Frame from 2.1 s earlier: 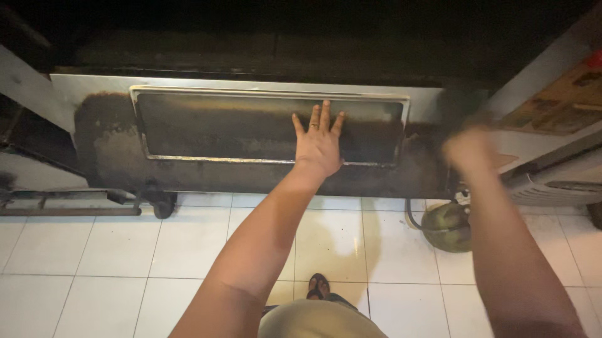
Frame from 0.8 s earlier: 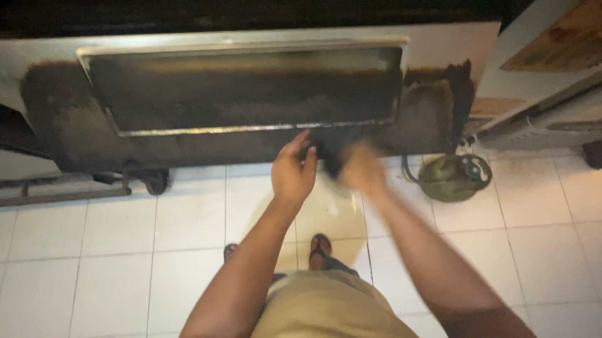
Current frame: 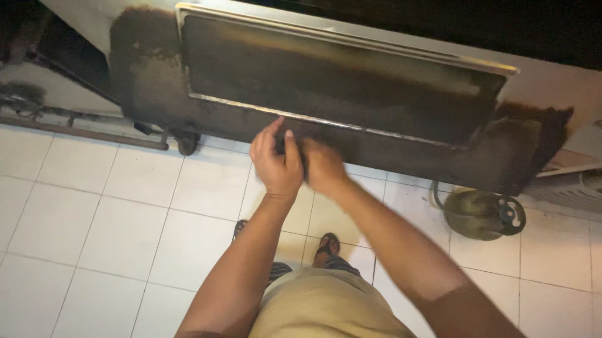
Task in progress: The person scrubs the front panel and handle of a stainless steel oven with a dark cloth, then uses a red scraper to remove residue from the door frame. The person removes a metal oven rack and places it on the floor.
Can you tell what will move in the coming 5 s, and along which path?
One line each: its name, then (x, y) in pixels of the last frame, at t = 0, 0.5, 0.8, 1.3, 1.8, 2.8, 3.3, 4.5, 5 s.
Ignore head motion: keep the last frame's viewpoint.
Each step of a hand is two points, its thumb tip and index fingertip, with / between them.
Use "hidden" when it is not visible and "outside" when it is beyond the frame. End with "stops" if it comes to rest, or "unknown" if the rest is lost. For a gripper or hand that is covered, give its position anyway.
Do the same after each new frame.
dark checked cloth: (293, 150) (379, 29) (253, 171) (158, 109) (170, 107) (387, 60) (523, 67) (476, 89) (433, 23)
left hand: (293, 133)/(284, 118) (248, 143)/(236, 128) (211, 142)/(193, 127) (187, 145)/(162, 135) (179, 142)/(153, 130) (238, 132)/(224, 120) (267, 131)/(257, 117) (325, 134)/(318, 116) (404, 102)/(406, 57)
right hand: (310, 158)/(305, 146) (354, 70)/(374, 39) (268, 158)/(252, 146) (186, 95)/(167, 88) (190, 95)/(191, 93) (378, 111)/(402, 76) (513, 89)/(541, 57) (506, 72)/(542, 49) (429, 32)/(454, 13)

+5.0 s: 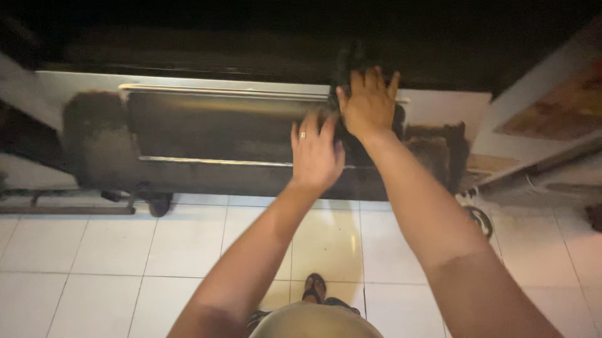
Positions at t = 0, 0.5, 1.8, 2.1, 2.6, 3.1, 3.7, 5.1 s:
dark checked cloth: (350, 84) (437, 125) (217, 75) (131, 84) (84, 99) (204, 119) (412, 123) (359, 89)
left hand: (338, 148)/(330, 113) (361, 131)/(341, 86) (202, 112)/(167, 75) (141, 132)/(103, 100) (127, 137)/(84, 111) (210, 157)/(184, 119) (290, 137)/(268, 86) (299, 128)/(281, 76)
right hand: (347, 92)/(364, 75) (438, 95)/(460, 87) (224, 103)/(219, 69) (151, 105)/(132, 68) (108, 108)/(86, 89) (217, 123)/(207, 103) (412, 136)/(424, 117) (357, 110)/(358, 81)

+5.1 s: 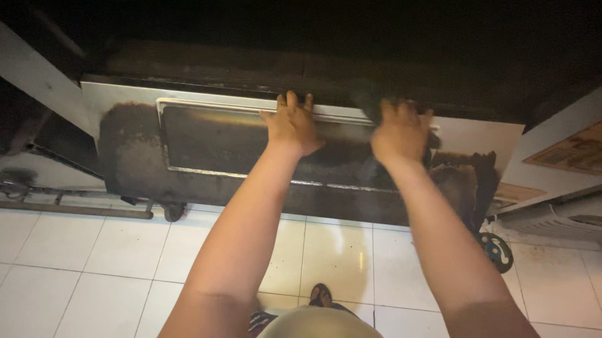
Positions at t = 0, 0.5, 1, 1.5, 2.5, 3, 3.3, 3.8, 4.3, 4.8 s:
dark checked cloth: (386, 108) (389, 107) (378, 104) (502, 117) (374, 190) (326, 179) (278, 197) (240, 222) (236, 245) (323, 173)
left hand: (324, 147)/(308, 94) (311, 148)/(309, 92) (313, 149)/(309, 91) (319, 148)/(308, 96) (368, 208)/(357, 169) (258, 175)/(255, 169) (215, 186)/(222, 179) (205, 210)/(211, 194) (228, 239)/(230, 220) (234, 213)/(214, 184)
right hand: (382, 129)/(385, 100) (391, 131)/(403, 99) (364, 122)/(384, 96) (487, 126)/(512, 108) (393, 179)/(385, 164) (393, 138)/(389, 125) (327, 164)/(329, 158) (276, 220)/(271, 212) (229, 256)/(231, 226) (328, 175)/(343, 155)

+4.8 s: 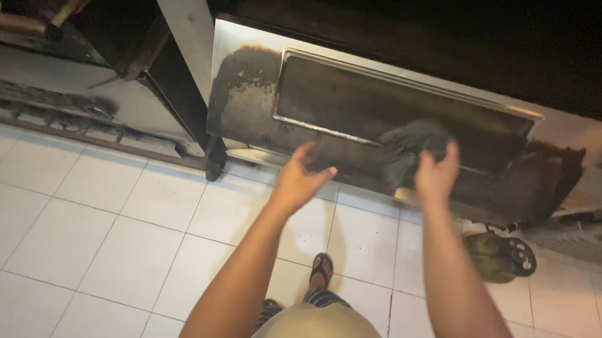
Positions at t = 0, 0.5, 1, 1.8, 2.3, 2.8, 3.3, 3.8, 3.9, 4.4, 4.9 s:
dark checked cloth: (412, 152) (346, 72) (331, 80) (301, 94) (298, 106) (314, 76) (305, 80) (345, 91) (331, 88) (383, 102) (398, 93)
left hand: (335, 170)/(313, 141) (321, 115)/(311, 97) (307, 106)/(302, 96) (285, 108)/(277, 97) (282, 115)/(278, 103) (284, 114)/(280, 105) (298, 94)/(293, 83) (313, 94)/(309, 83) (316, 95)/(312, 84) (346, 90)/(344, 76) (386, 101)/(389, 77)
right hand: (420, 153)/(436, 138) (337, 107)/(341, 77) (323, 112)/(321, 82) (311, 109)/(294, 88) (303, 119)/(291, 108) (320, 93)/(315, 58) (319, 98)/(321, 58) (347, 104)/(353, 70) (340, 107)/(346, 72) (385, 111)/(396, 79) (398, 111)/(410, 80)

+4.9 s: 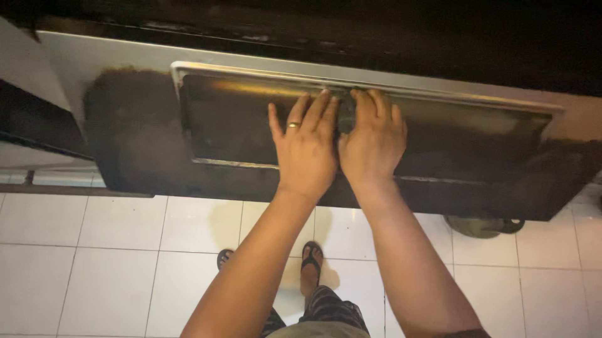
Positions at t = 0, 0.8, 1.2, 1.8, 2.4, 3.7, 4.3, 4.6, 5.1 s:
dark checked cloth: (350, 113) (375, 117) (402, 120) (464, 131) (468, 131) (434, 129) (442, 132) (470, 129) (467, 126)
left hand: (334, 133)/(333, 99) (340, 138)/(333, 94) (351, 144)/(338, 95) (371, 151)/(366, 99) (380, 148)/(380, 97) (376, 149)/(381, 95) (377, 141)/(380, 102) (375, 144)/(377, 98) (375, 149)/(378, 100)
right hand: (353, 136)/(363, 94) (378, 135)/(396, 99) (405, 137)/(428, 100) (464, 137)/(501, 106) (459, 138)/(496, 111) (447, 141)/(469, 111) (440, 145)/(468, 110) (464, 135)/(507, 114) (466, 135)/(506, 117)

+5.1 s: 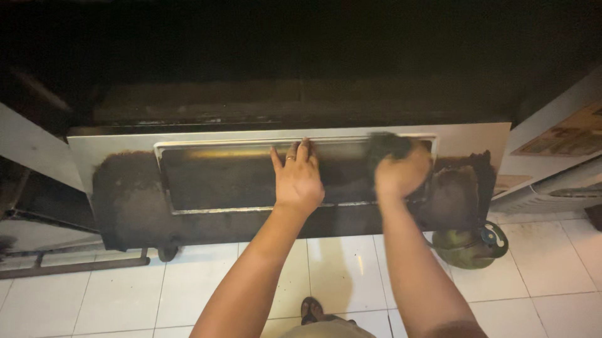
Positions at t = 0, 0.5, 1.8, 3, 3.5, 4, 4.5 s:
dark checked cloth: (388, 152) (407, 153) (376, 153) (414, 197) (361, 227) (342, 225) (318, 223)
left hand: (313, 177)/(308, 141) (311, 168)/(308, 142) (328, 171)/(319, 135) (347, 180)/(349, 140) (337, 204)/(341, 169) (301, 229)/(305, 204) (283, 239)/(265, 209)
right hand: (389, 159)/(411, 141) (404, 156)/(433, 143) (380, 160)/(398, 135) (418, 207)/(426, 183) (376, 232)/(376, 206) (352, 235)/(346, 206) (318, 234)/(307, 211)

